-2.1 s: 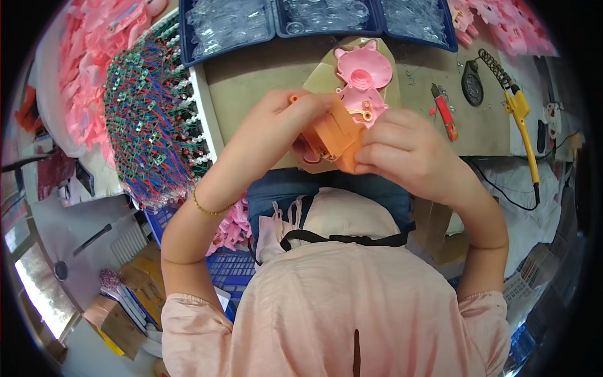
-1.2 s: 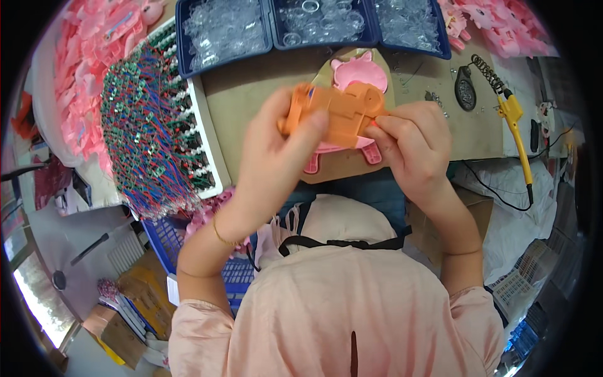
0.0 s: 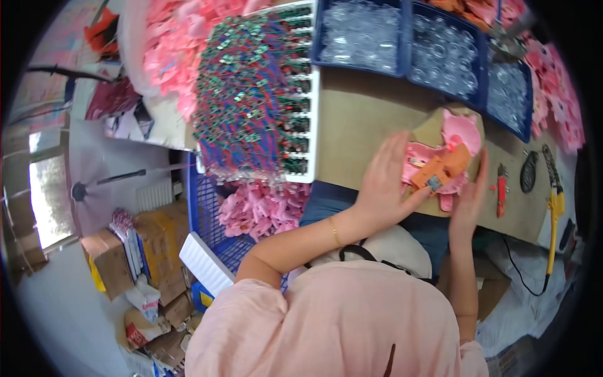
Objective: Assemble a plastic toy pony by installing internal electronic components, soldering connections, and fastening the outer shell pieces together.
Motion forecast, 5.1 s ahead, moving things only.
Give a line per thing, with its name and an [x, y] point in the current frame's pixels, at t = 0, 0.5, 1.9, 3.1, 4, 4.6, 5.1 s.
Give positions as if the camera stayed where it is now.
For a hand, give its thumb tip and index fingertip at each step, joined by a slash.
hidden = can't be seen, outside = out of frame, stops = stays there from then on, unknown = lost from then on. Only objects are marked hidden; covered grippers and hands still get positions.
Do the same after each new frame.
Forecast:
wired circuit board with speaker: hidden hidden [279, 165] [424, 185] [411, 183] [427, 193] [438, 201]
left hand: [424, 189]/[405, 133] [193, 155]/[177, 150] [278, 168]/[270, 159] [399, 195]/[408, 180] [383, 183]/[388, 176] [396, 189]/[397, 167] [431, 181]/[428, 174]
right hand: [467, 178]/[480, 150] [354, 200]/[357, 189] [396, 219]/[395, 217] [442, 205]/[452, 193] [469, 182]/[471, 163] [405, 199]/[407, 184] [429, 183]/[429, 178]

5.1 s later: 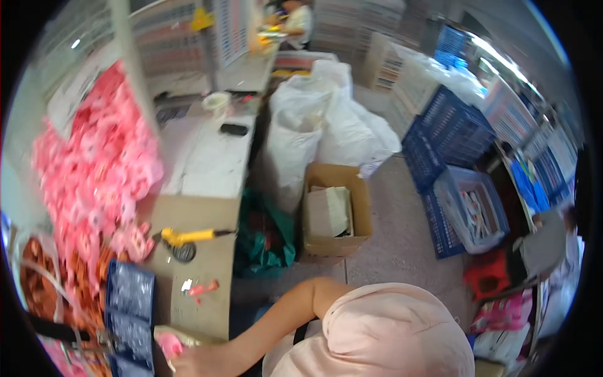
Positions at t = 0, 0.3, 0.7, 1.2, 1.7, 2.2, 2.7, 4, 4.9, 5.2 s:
wired circuit board with speaker: outside [198, 375] outside outside outside outside outside outside [191, 375] outside
yellow soldering iron: [184, 237] [184, 237] [184, 237] [184, 237] [184, 237] [184, 237] [184, 237] [184, 237] [206, 265] [175, 320]
left hand: outside outside outside outside outside outside outside outside [191, 372]/[187, 367] [193, 375]/[188, 370]
right hand: outside [198, 368]/[197, 368] [188, 370]/[186, 372] [202, 370]/[194, 376] [197, 375]/[197, 373] outside outside [220, 230]/[216, 208] [223, 253]/[212, 217] [197, 315]/[187, 302]

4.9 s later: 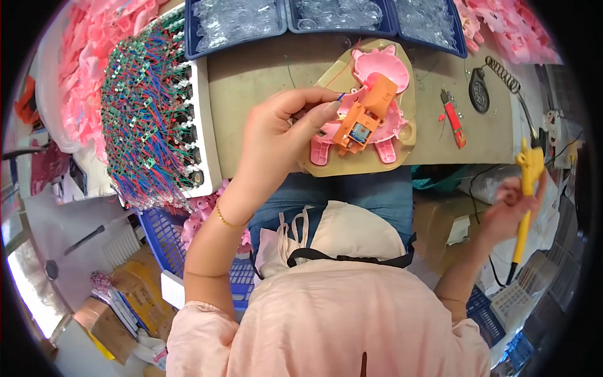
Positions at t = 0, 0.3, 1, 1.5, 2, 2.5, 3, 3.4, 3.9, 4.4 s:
orange plastic gearbox module: [366, 114] [366, 114] [366, 114] [366, 114] [366, 114] [374, 106] stops
wired circuit board with speaker: [316, 108] [312, 115] [371, 110] [376, 112] [261, 86] [318, 140] [328, 144] [329, 139] [333, 142] [337, 144]
yellow soldering iron: [529, 179] [499, 135] [454, 100] [456, 101] [468, 92] [436, 76] [530, 169] [491, 200] [433, 215] [427, 209]
left hand: [331, 110]/[332, 101] [324, 115]/[329, 102] [361, 115]/[367, 107] [364, 117]/[365, 110] [263, 71]/[265, 69] [321, 146]/[320, 138] [340, 155]/[340, 149] [345, 147]/[342, 145] [348, 142]/[343, 140] [348, 141]/[343, 142]
right hand: [536, 201]/[539, 169] [489, 159]/[485, 132] [388, 121]/[428, 102] [389, 120]/[427, 111] [401, 111]/[439, 88] [383, 104]/[411, 76] [534, 190]/[545, 161] [491, 240]/[518, 199] [423, 250]/[450, 216] [414, 244]/[428, 199]

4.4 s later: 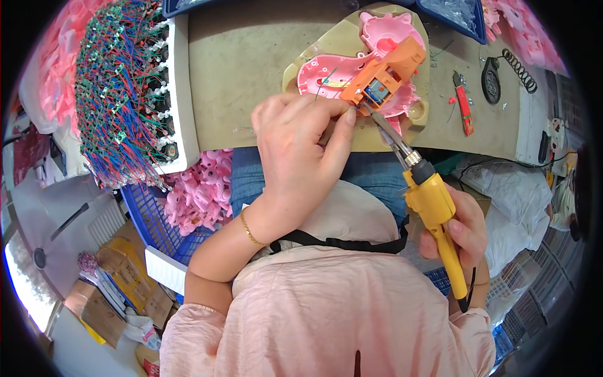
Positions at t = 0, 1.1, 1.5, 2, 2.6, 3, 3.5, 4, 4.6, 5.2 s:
wired circuit board with speaker: [334, 118] [335, 123] [337, 124] [336, 124] [338, 106] [338, 107] [335, 116] [339, 115] [314, 123] [341, 130]
yellow soldering iron: [432, 203] [424, 200] [425, 203] [442, 208] [486, 185] [461, 192] [455, 186] [462, 192] [490, 174] [480, 186]
left hand: [348, 115]/[341, 116] [351, 117]/[345, 113] [351, 113]/[347, 114] [351, 114]/[347, 114] [347, 114]/[346, 102] [349, 108]/[344, 102] [351, 109]/[345, 106] [355, 110]/[349, 107] [301, 65]/[265, 17] [354, 118]/[357, 111]
right hand: [413, 237]/[435, 192] [413, 233]/[429, 189] [413, 233]/[440, 206] [421, 246]/[455, 223] [474, 240]/[508, 192] [448, 252]/[491, 196] [442, 235]/[484, 201] [450, 253]/[487, 204] [487, 221]/[509, 178] [479, 241]/[500, 191]

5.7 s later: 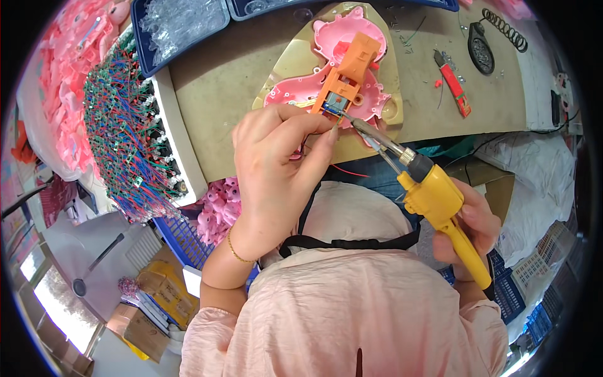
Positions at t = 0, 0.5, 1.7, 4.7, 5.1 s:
orange plastic gearbox module: [345, 79] [345, 79] [327, 88] [324, 78] [324, 78]
wired circuit board with speaker: [313, 149] [311, 153] [269, 121] [340, 100] [293, 132]
yellow soldering iron: [435, 198] [436, 199] [532, 161] [463, 171] [568, 149]
left hand: [328, 137]/[325, 129] [323, 138]/[321, 132] [312, 67]/[316, 52] [342, 109]/[334, 105] [315, 120]/[310, 118]
right hand: [426, 241]/[464, 209] [435, 246]/[458, 197] [525, 180]/[536, 165] [448, 231]/[491, 190] [563, 166]/[572, 146]

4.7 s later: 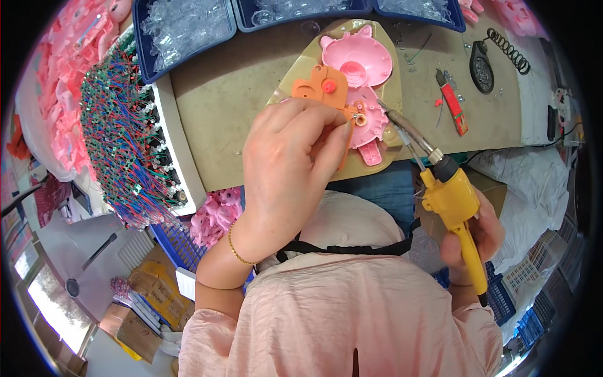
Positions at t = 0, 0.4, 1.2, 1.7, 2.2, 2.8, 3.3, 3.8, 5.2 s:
orange plastic gearbox module: [325, 99] [325, 99] [324, 127] [365, 70] [329, 161] stops
wired circuit board with speaker: [339, 123] [292, 153] [271, 175] [235, 80] [286, 115] [282, 137] [287, 127] [283, 103] [319, 68]
yellow soldering iron: [453, 199] [560, 176] [537, 107] stops
left hand: [341, 132]/[334, 127] [314, 141]/[309, 139] [281, 184]/[269, 171] [242, 110]/[250, 96] [283, 151]/[279, 128] [266, 167]/[264, 155] [274, 175]/[285, 139] [276, 170]/[280, 137] [310, 69]/[317, 56]
right hand: [436, 249]/[479, 214] [554, 188]/[565, 169] [335, 94]/[330, 85] [429, 52]/[425, 35] [299, 151]/[266, 135] [312, 142]/[302, 134] [306, 140]/[301, 133] [314, 111]/[302, 87] [347, 57]/[343, 47]

